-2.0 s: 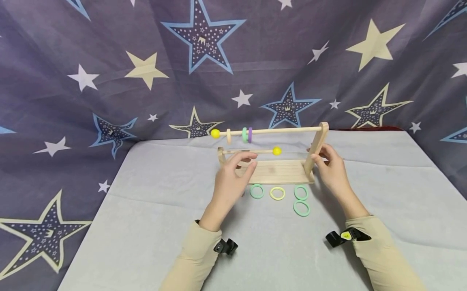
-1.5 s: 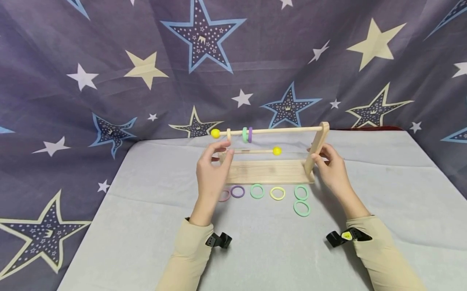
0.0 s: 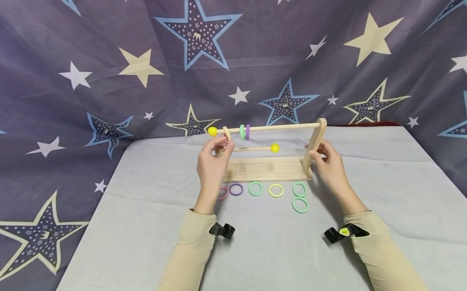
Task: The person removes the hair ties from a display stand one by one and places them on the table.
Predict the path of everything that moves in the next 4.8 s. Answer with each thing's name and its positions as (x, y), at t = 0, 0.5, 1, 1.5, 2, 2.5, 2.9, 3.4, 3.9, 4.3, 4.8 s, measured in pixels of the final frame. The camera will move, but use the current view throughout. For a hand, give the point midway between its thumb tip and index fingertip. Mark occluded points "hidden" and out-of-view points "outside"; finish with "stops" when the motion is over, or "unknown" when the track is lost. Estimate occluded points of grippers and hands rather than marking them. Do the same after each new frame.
peach hair tie: (227, 133) (225, 134) (218, 132) (213, 132) (204, 133) (202, 135) (214, 141) (238, 149) (255, 162) (263, 171) (273, 186)
left hand: (226, 140) (223, 140) (214, 139) (207, 139) (204, 138) (203, 140) (215, 146) (236, 156) (252, 169) (259, 178) (266, 191)

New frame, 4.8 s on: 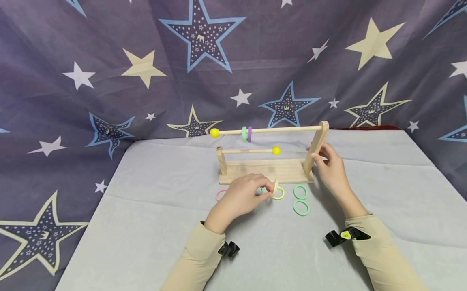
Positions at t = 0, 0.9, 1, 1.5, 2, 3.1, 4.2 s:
peach hair tie: (275, 188) (277, 204) (278, 203) (279, 205) (285, 206) stops
left hand: (268, 193) (268, 206) (268, 206) (269, 207) (274, 207) (254, 159) (238, 146)

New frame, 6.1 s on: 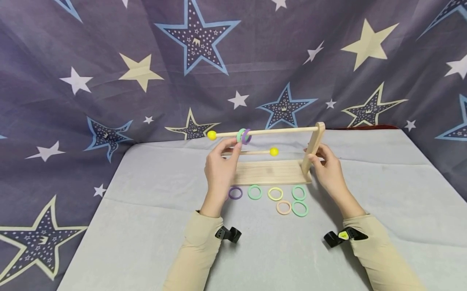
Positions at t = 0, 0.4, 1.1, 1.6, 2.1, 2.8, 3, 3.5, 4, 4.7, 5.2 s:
mint green hair tie: (241, 135) (238, 136) (235, 136) (237, 135) (237, 134) (234, 135) (232, 135) (220, 135) (212, 135) (204, 138) (213, 140)
left hand: (235, 141) (230, 141) (225, 141) (228, 139) (228, 140) (225, 140) (222, 140) (217, 141) (209, 141) (205, 142) (214, 146)

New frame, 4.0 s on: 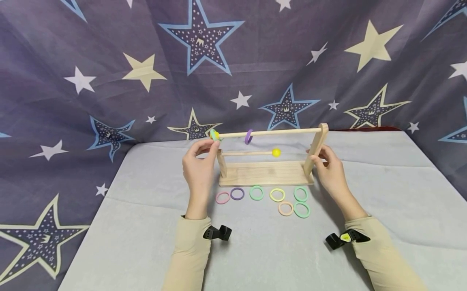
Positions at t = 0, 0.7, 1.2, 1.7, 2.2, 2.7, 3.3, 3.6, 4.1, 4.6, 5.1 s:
mint green hair tie: (215, 135) (207, 138) (216, 140) (240, 150) (252, 159) (263, 172) (268, 187) (268, 196) (270, 203) (270, 209) (270, 208)
left hand: (212, 141) (208, 142) (217, 146) (238, 156) (248, 167) (255, 177) (261, 193) (261, 201) (262, 206) (264, 209) (260, 186)

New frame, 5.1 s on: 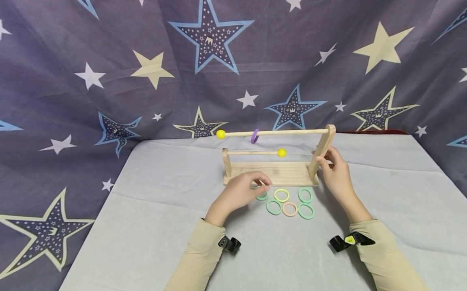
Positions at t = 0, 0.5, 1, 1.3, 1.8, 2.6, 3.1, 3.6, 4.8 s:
purple hair tie: (255, 137) (255, 137) (255, 137) (255, 137) (254, 136) (251, 135) (244, 134) (235, 135) (219, 134)
left hand: (265, 185) (258, 167) (249, 154) (248, 147) (249, 141) (246, 141) (239, 140) (231, 141) (216, 140)

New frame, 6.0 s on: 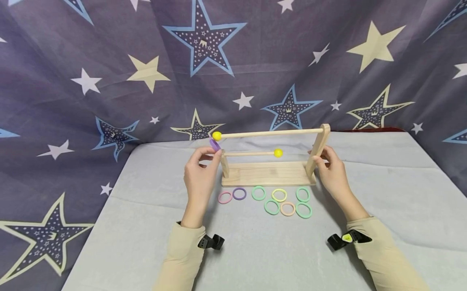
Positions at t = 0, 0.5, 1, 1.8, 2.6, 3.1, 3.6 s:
purple hair tie: (215, 145) (226, 151) (235, 163) (251, 182) (254, 195) (255, 202) (254, 205)
left hand: (214, 150) (222, 158) (228, 169) (244, 187) (246, 199) (247, 205) (247, 209)

